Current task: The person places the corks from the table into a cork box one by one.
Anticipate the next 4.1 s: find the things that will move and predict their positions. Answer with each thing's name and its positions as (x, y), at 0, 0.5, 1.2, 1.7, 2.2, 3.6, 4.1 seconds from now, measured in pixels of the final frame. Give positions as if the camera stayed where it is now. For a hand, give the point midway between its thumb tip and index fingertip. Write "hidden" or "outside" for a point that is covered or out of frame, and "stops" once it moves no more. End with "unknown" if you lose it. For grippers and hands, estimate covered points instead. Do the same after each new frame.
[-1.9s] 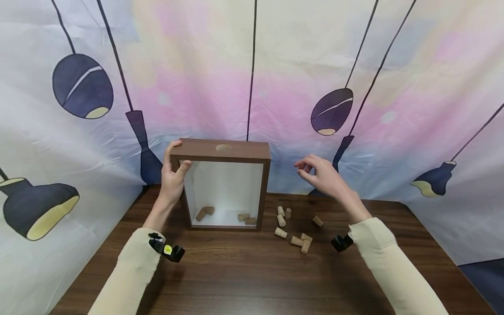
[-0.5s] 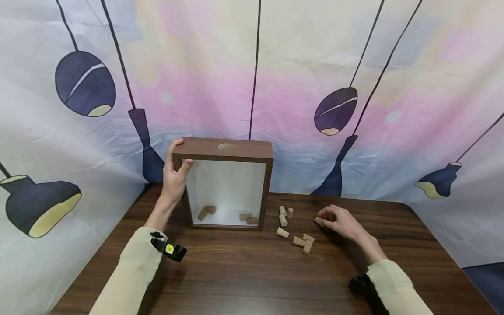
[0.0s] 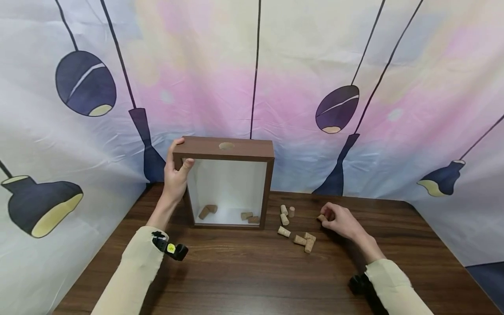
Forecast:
brown wine cork: (322, 218) (322, 207) (319, 191) (312, 177) (300, 161) (234, 144) (226, 145)
right hand: (316, 219) (317, 209) (314, 193) (308, 179) (298, 163) (231, 145) (222, 143)

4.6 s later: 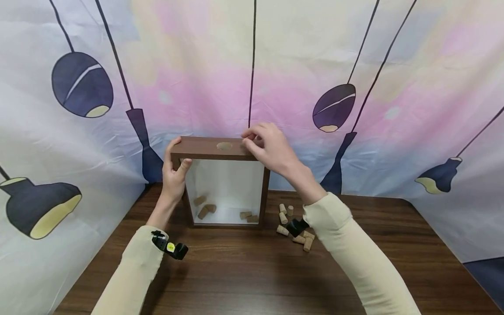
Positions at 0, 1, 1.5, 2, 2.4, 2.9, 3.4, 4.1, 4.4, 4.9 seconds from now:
tan wine cork: (291, 211) (291, 211) (291, 211) (291, 211) (290, 210) (291, 210) (292, 205) (294, 186) (293, 175) (286, 149)
right hand: (237, 140) (281, 169) (284, 189) (285, 203) (285, 209) (285, 211) (287, 204) (290, 185) (290, 174) (286, 149)

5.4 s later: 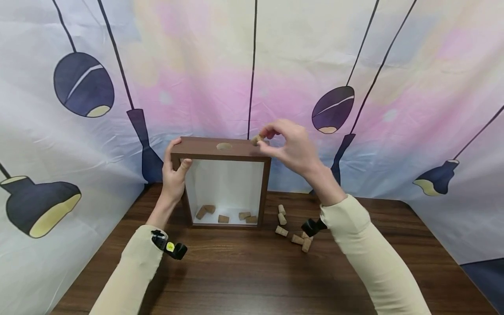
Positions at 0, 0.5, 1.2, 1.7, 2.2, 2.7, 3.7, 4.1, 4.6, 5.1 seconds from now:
tan wine cork: (257, 140) (230, 147) (222, 144) (206, 218) stops
right hand: (255, 140) (226, 146) (216, 141) (221, 142) (245, 150) (267, 167) (294, 219) (296, 235) (296, 245) (299, 247)

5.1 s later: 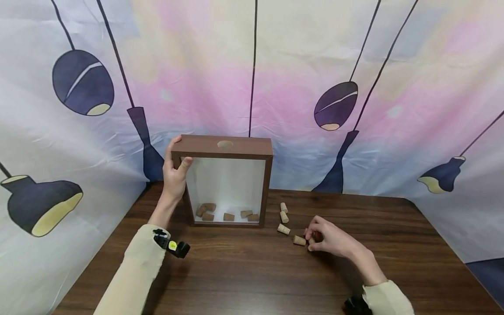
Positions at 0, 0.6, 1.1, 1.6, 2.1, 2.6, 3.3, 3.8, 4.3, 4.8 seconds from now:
tan wine cork: (311, 242) (311, 240) (308, 231) (304, 218) (300, 200) (295, 187) (280, 163) (259, 150) (238, 141) (227, 144)
right hand: (301, 246) (302, 242) (299, 233) (295, 219) (291, 204) (285, 191) (269, 166) (249, 151) (228, 143) (219, 142)

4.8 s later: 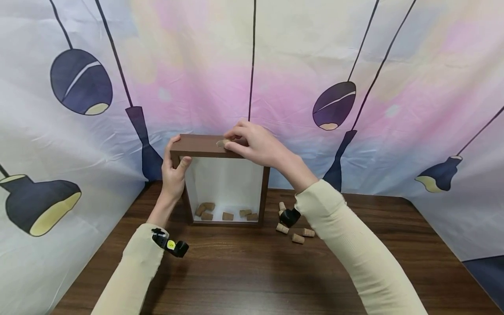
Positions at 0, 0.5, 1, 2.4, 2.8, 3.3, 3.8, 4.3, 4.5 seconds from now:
tan wine cork: (226, 144) (218, 211) stops
right hand: (218, 142) (225, 140) (256, 143) (286, 192) (290, 210) (293, 228) (298, 233) (298, 228) (297, 225)

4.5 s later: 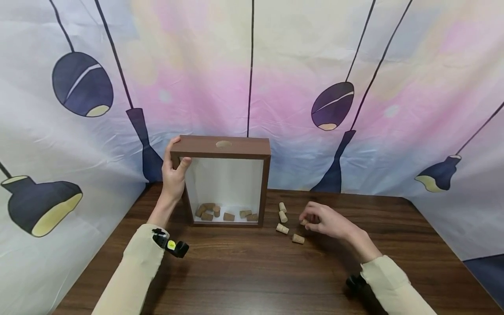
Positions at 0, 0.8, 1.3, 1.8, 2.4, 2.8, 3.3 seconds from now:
brown wine cork: (305, 223) (300, 201) (300, 184) (292, 170) (279, 144) (258, 139) (231, 145)
right hand: (296, 225) (292, 204) (292, 188) (283, 173) (268, 148) (248, 142) (221, 147)

